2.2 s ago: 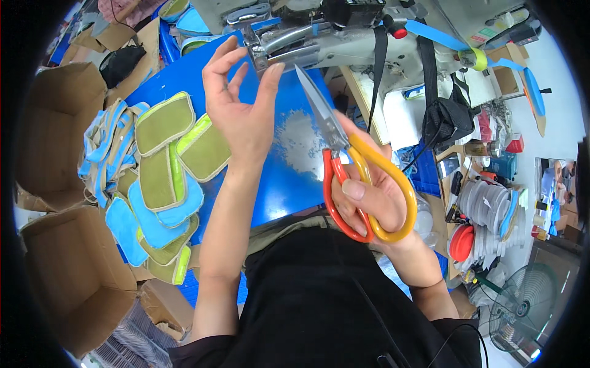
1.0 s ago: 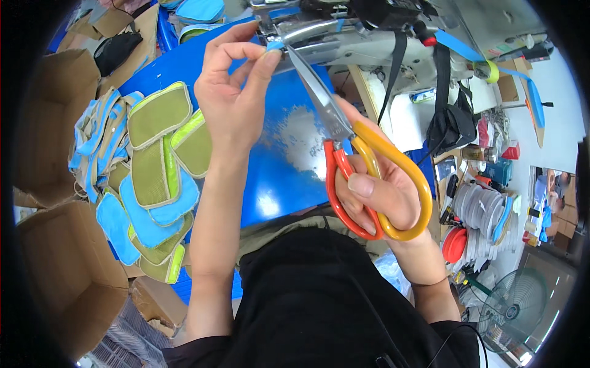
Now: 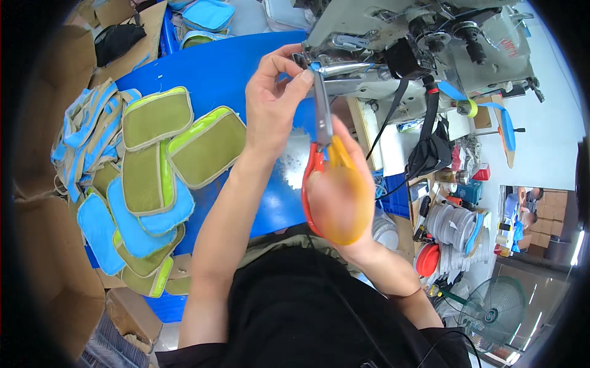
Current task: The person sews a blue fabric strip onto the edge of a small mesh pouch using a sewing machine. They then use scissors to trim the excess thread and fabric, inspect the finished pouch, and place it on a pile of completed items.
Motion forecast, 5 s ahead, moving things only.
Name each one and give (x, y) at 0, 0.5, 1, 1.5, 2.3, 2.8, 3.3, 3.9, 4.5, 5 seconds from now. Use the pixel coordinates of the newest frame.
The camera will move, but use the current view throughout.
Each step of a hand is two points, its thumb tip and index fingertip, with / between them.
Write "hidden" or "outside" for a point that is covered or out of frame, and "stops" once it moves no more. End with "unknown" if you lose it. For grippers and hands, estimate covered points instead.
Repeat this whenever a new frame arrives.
scissors with red and yellow handles: (327, 161) (339, 185) (316, 167) (311, 159) stops
blue and beige zippered fabric loop: hidden hidden (114, 233) (78, 130) (49, 121) (199, 245) (241, 227) (189, 207) (213, 183) (216, 193)
left hand: (310, 76)/(302, 76) (295, 106)/(283, 95) outside/(298, 358) (87, 133)/(76, 120) unknown
right hand: (318, 176)/(330, 125) (321, 209)/(339, 155) (320, 188)/(318, 164) (325, 208)/(322, 192) (320, 202)/(315, 184) (263, 334)/(232, 297) (271, 268)/(273, 249) (255, 270)/(250, 258) (265, 255)/(272, 243) (296, 254)/(299, 245)

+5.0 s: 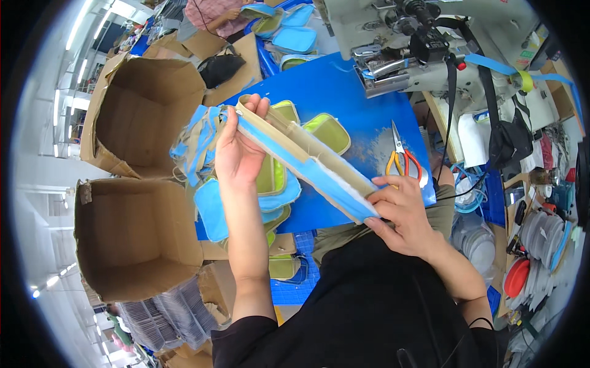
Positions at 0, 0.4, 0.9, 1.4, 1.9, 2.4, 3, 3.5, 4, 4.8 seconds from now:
blue and beige zippered fabric loop: (309, 166) (325, 166) (338, 164) (342, 163) (339, 162) (376, 192) (378, 199) (376, 195) (376, 192) (373, 201)
left hand: (226, 111)/(248, 103) (273, 134)/(316, 117) (290, 139)/(307, 118) (291, 128)/(307, 110) (274, 128)/(293, 107) (354, 207)/(347, 180) (370, 214)/(362, 196) (363, 202)/(348, 194) (363, 199)/(357, 187) (360, 196)/(350, 196)
right hand: (369, 224)/(372, 215) (361, 208)/(368, 203) (359, 189)/(362, 155) (363, 191)/(365, 167) (364, 189)/(379, 193) (387, 208)/(405, 205) (394, 210)/(412, 205) (390, 202)/(410, 199) (392, 195)/(415, 195) (382, 206)/(384, 202)

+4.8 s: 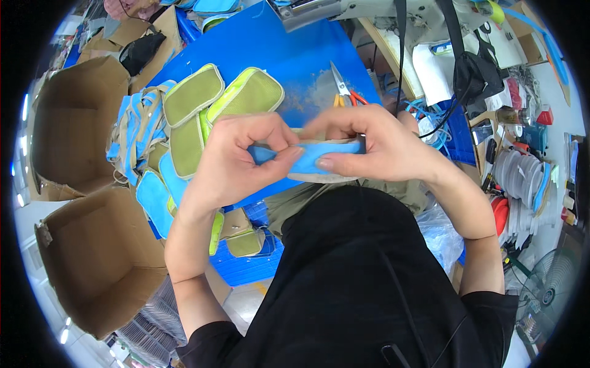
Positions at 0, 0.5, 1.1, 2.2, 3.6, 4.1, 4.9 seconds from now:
blue and beige zippered fabric loop: (312, 158) (306, 160) (300, 163) (304, 181) (298, 155) (276, 155) (276, 151)
green mesh pouch panel with blue back: (247, 97) (247, 97) (247, 97) (251, 102) (281, 104) (256, 105) (280, 124)
left hand: (294, 154)/(279, 158) (290, 159)/(276, 161) (289, 159)/(274, 150) (238, 121)/(229, 111) (299, 127)/(312, 115) (259, 148)/(251, 140) (255, 128)/(237, 134)
right hand: (325, 162)/(328, 157) (318, 172)/(323, 165) (315, 173)/(315, 164) (333, 213)/(328, 209) (320, 140)/(314, 131) (309, 148)/(313, 138) (306, 153)/(314, 141)

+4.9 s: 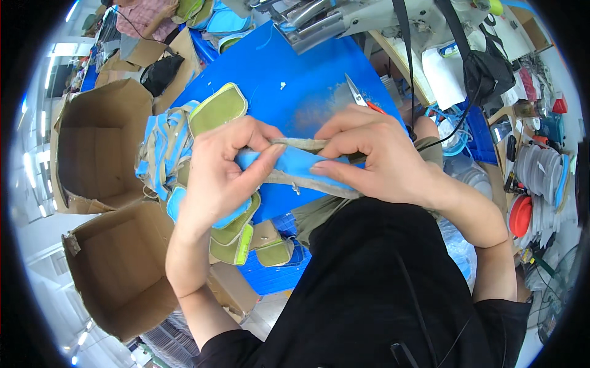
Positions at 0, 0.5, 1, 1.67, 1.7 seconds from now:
blue and beige zippered fabric loop: (297, 169) (303, 182) (306, 191) (325, 209) (326, 210)
green mesh pouch panel with blue back: (300, 144) (300, 160) (290, 169) (304, 176) (309, 174)
left hand: (277, 149)/(261, 155) (275, 171)/(265, 180) (282, 186)/(269, 193) (295, 204)/(282, 221) (296, 204)/(286, 219)
right hand: (324, 169)/(331, 158) (328, 178)/(347, 171) (330, 183)/(352, 179) (347, 199)/(353, 190) (349, 200)/(350, 189)

